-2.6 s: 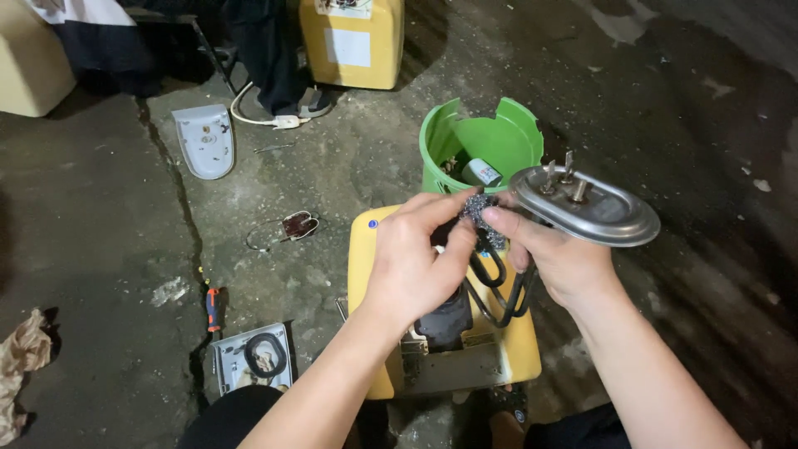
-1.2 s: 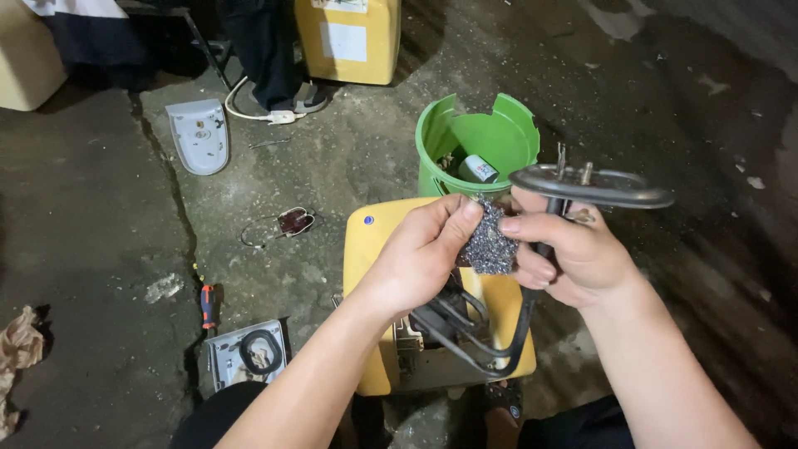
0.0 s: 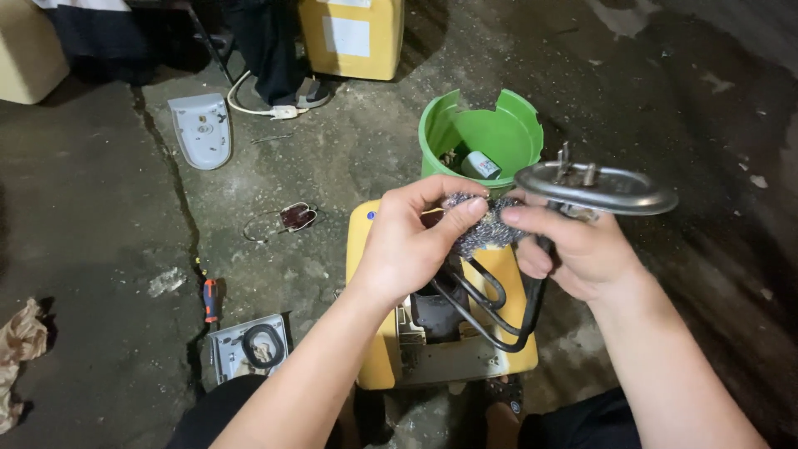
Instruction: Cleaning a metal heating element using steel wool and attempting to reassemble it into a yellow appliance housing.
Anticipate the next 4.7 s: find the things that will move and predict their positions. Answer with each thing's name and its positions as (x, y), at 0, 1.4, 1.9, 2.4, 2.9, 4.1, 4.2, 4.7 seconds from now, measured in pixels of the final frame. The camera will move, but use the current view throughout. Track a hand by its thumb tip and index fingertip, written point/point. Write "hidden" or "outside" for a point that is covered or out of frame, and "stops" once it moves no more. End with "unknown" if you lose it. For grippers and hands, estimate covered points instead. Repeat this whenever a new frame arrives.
metal heating element with oval flange: (539, 268) (580, 229) (571, 245) (575, 244) (568, 239) (569, 243) (577, 250) (593, 266)
steel wool pad: (481, 223) (507, 253) (518, 261) (556, 252) (531, 252) (508, 278) (508, 286) (483, 239)
left hand: (480, 206)/(483, 191) (501, 269)/(507, 246) (509, 274)/(520, 259) (523, 262)/(542, 255) (534, 270)/(532, 253) (502, 300)/(495, 276) (500, 308)/(500, 275) (474, 247)/(480, 243)
right hand: (505, 212)/(515, 205) (648, 150)/(639, 169) (642, 171)/(632, 204) (617, 183)/(607, 214) (612, 167)/(609, 190) (605, 170)/(605, 179) (638, 170)/(636, 173) (659, 163)/(667, 177)

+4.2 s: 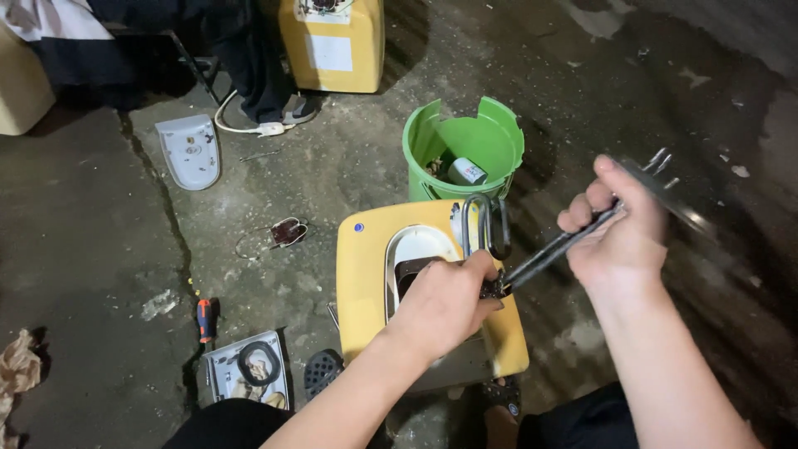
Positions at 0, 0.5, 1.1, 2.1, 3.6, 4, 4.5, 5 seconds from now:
metal heating element with oval flange: (559, 247) (572, 262) (582, 275) (564, 277) (597, 265) (572, 255) stops
steel wool pad: (494, 286) (464, 241) (400, 192) hidden (493, 304) (514, 254) (499, 279) (484, 287)
left hand: (487, 308)/(485, 276) (456, 249)/(462, 245) (399, 207)/(392, 176) (476, 276)/(479, 278) (507, 306)/(486, 314) (503, 278)/(509, 242) (479, 300)/(480, 290) (465, 292)/(467, 278)
right hand: (611, 167)/(609, 170) (628, 160)/(635, 173) (614, 179)/(626, 193) (599, 193)/(615, 208) (719, 192)/(728, 238) (653, 188)/(654, 207) (647, 170)/(650, 180) (640, 168)/(637, 171)

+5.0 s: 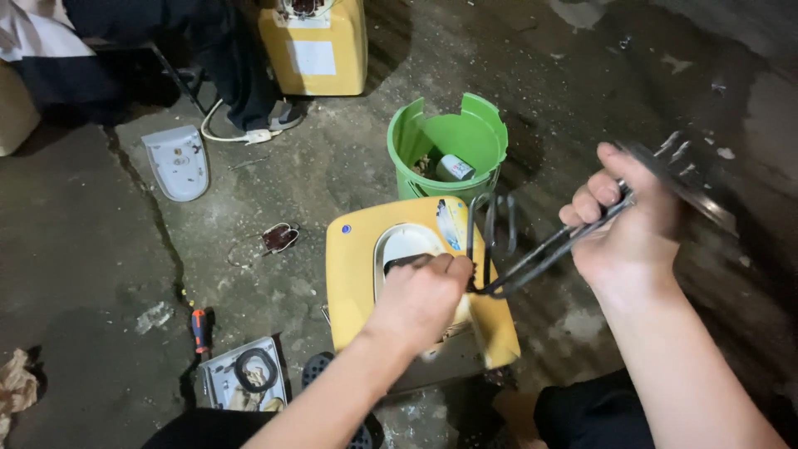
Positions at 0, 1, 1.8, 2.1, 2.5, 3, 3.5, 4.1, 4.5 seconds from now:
metal heating element with oval flange: (559, 243) (524, 235) (433, 231) (437, 223) (435, 222) (395, 217) (406, 190) (416, 161) (397, 118)
steel wool pad: (471, 282) (488, 259) (412, 229) (401, 222) (405, 220) (363, 191) (323, 162) (354, 218) (290, 146)
left hand: (453, 288)/(454, 274) (462, 282)/(471, 257) (390, 241)/(389, 224) (397, 235)/(395, 207) (399, 229)/(402, 205) (447, 230)/(454, 218) (326, 184)/(308, 161) (346, 201)/(353, 221) (306, 155)/(309, 167)
right hand: (618, 154)/(617, 157) (528, 178)/(548, 178) (502, 269)/(507, 167) (524, 267)/(508, 166) (506, 263)/(510, 174) (484, 243)/(489, 183) (494, 244)/(513, 174) (486, 242)/(533, 178) (472, 247)/(485, 180)

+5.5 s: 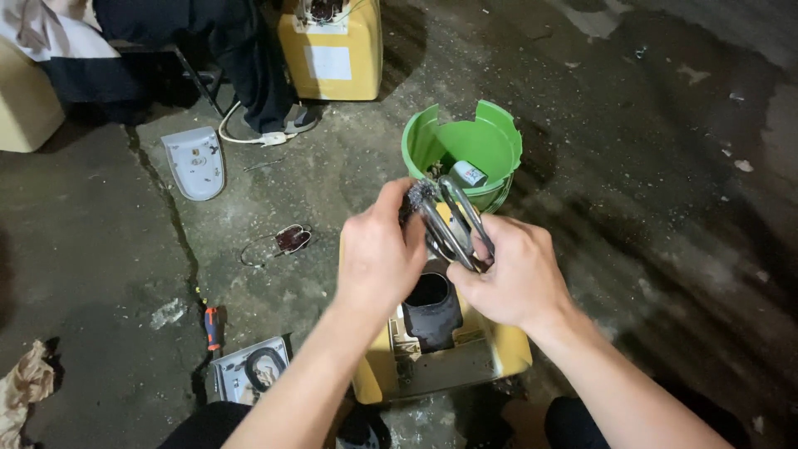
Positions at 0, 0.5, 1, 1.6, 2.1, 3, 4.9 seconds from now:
metal heating element with oval flange: (451, 222) (456, 218) (447, 220) (446, 225) (446, 240) (455, 204) (443, 214)
steel wool pad: (418, 197) (416, 225) (406, 198) (411, 200) (417, 197) (427, 195) (395, 178)
left hand: (414, 217)/(410, 189) (450, 236)/(434, 256) (421, 207)/(416, 233) (427, 203)/(422, 236) (420, 212)/(412, 204) (441, 199)/(434, 220) (412, 180)/(395, 216)
right hand: (452, 269)/(484, 262) (460, 260)/(491, 258) (440, 260)/(471, 259) (437, 255)/(470, 260) (451, 258)/(466, 261) (457, 233)/(485, 235) unknown

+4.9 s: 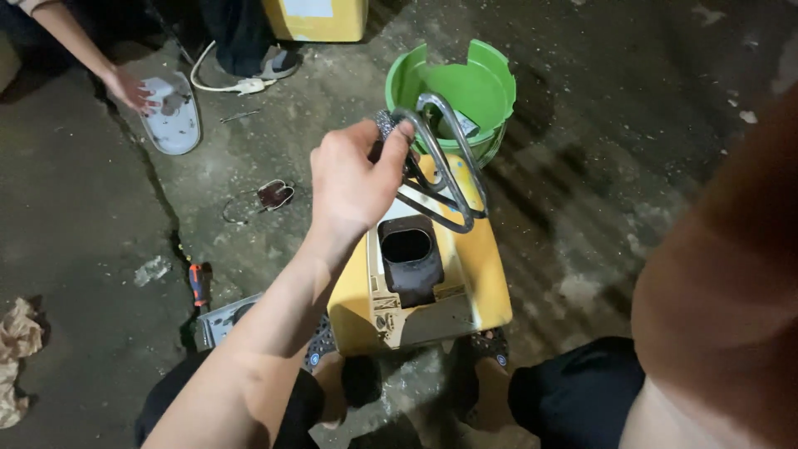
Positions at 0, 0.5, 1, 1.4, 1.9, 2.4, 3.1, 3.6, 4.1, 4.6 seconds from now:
metal heating element with oval flange: (439, 168) (449, 167) (444, 167) (439, 160) (432, 162) (438, 174) (451, 179) (449, 175) (449, 167) (437, 170)
steel wool pad: (388, 127) (396, 128) (386, 125) (386, 127) (387, 128) (388, 150) (402, 137) (412, 127) (419, 166) (409, 164)
left hand: (406, 129)/(387, 170) (413, 129)/(393, 175) (401, 131)/(388, 170) (405, 129)/(393, 169) (402, 141)/(379, 161) (393, 166)/(380, 152) (430, 161)/(445, 156) (410, 150)/(404, 150) (423, 142)/(419, 168) (414, 164)/(408, 192)

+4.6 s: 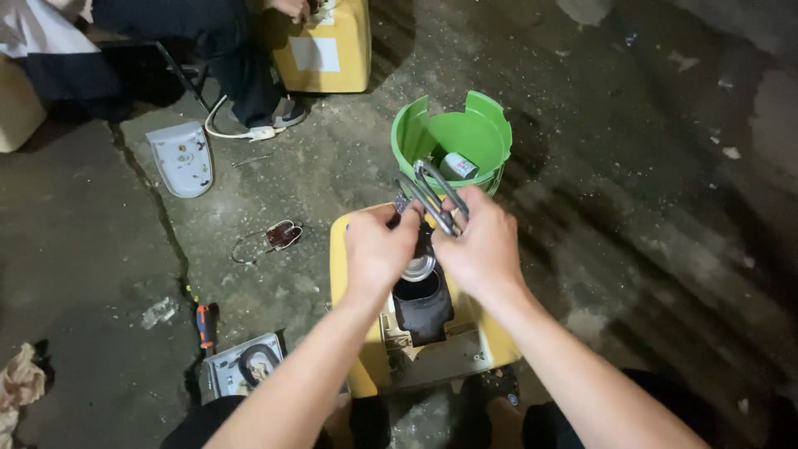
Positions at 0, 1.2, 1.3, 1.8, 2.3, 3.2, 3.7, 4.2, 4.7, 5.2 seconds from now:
metal heating element with oval flange: (431, 212) (423, 222) (421, 226) (438, 235) (438, 200) (445, 226) (453, 224) (438, 239) (449, 240) (449, 237)
steel wool pad: (405, 207) (384, 176) (392, 182) (412, 199) (431, 216) (382, 186) (378, 187) (378, 210) (415, 210) (378, 202)
left hand: (409, 208)/(405, 233) (389, 189)/(380, 204) (386, 194)/(384, 184) (409, 188)/(419, 181) (445, 222)/(437, 246) (371, 202)/(370, 189) (373, 208)/(371, 185) (367, 209)/(369, 212) (398, 216)/(408, 201) (372, 206)/(378, 199)
right hand: (438, 236)/(439, 212) (436, 237)/(434, 215) (437, 237)/(436, 218) (451, 230)/(450, 212) (455, 226)/(454, 202) (466, 230)/(460, 209) (476, 239)/(464, 212) (475, 258)/(454, 226) (477, 259)/(460, 223) (475, 251)/(462, 214)

